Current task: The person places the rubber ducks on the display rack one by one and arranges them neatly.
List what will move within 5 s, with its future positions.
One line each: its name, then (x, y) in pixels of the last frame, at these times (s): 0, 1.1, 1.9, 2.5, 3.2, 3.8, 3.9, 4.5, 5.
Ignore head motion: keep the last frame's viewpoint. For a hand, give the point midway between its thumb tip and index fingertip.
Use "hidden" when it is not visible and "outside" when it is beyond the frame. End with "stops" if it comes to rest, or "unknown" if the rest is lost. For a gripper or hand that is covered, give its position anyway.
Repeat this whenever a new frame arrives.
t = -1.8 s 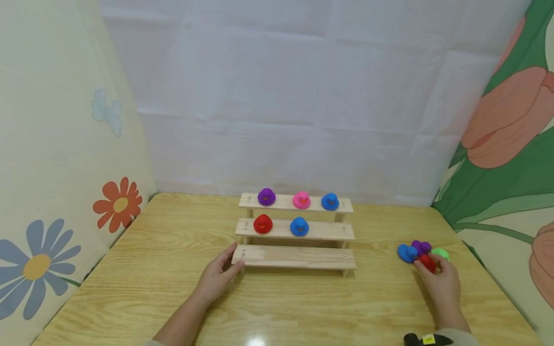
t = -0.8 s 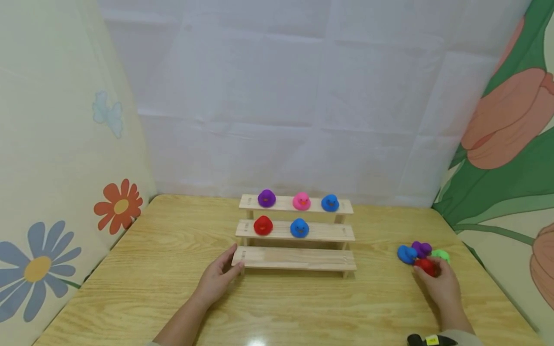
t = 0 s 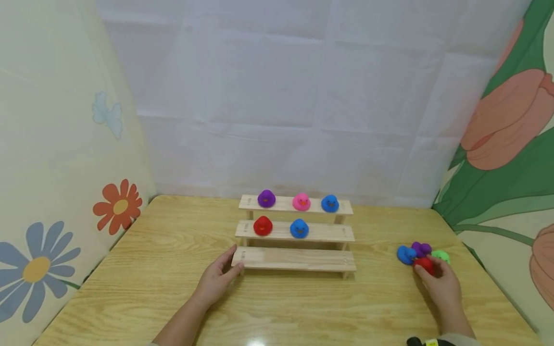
red rubber duck: (424, 265) (401, 254) (378, 243) (360, 234) (344, 231) (335, 230) (334, 230) stops
right hand: (403, 259) (380, 249) (357, 238) (341, 230) (325, 227) (315, 226) stops

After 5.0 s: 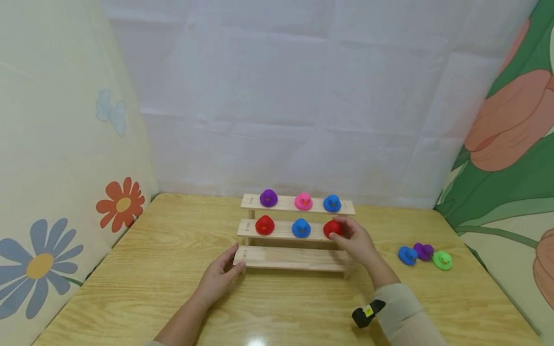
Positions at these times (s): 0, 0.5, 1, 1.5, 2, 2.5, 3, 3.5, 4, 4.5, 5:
right hand: (313, 225) (317, 225) (335, 228) (357, 233) (377, 239) (384, 244) (387, 249) (384, 250) stops

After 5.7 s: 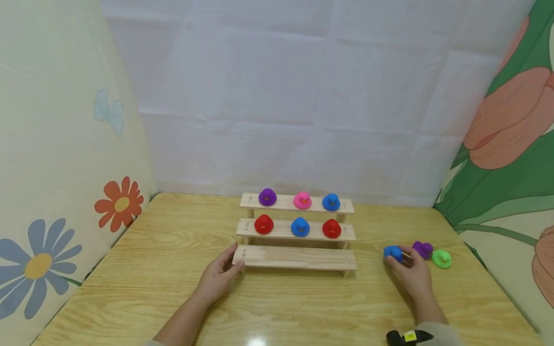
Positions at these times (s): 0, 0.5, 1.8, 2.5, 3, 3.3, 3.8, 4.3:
blue rubber duck: (393, 254) (374, 252) (327, 257) (302, 255) (288, 255) (281, 254) (270, 253) (263, 253)
right hand: (373, 250) (356, 249) (307, 255) (283, 253) (269, 252) (261, 252) (250, 251) (242, 251)

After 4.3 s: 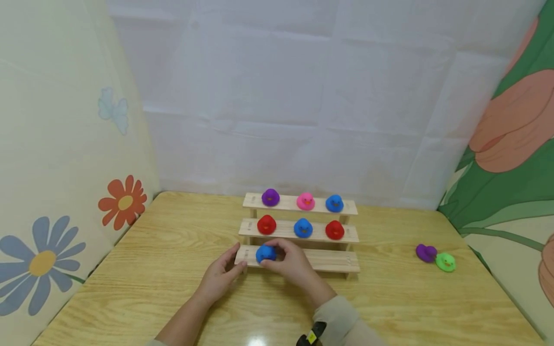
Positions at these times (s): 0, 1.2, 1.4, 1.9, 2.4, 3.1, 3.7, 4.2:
right hand: (245, 251) (241, 251) (242, 250) (254, 249) (274, 249) (306, 247) (338, 246) (366, 245)

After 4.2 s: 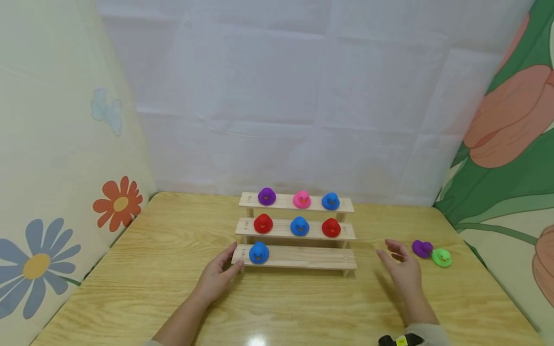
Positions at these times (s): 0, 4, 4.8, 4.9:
green rubber duck: (441, 258) (433, 255) (391, 247) (385, 247)
right hand: (362, 243) (411, 248) (370, 243) (365, 244)

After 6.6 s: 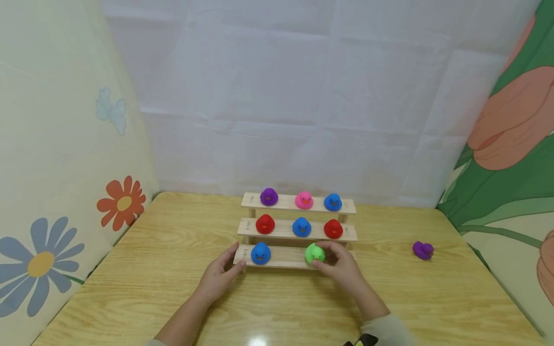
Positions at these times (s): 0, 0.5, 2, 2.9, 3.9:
green rubber duck: (315, 254) (303, 256) stops
right hand: (295, 252) (283, 253) (297, 249) (342, 241) (394, 244)

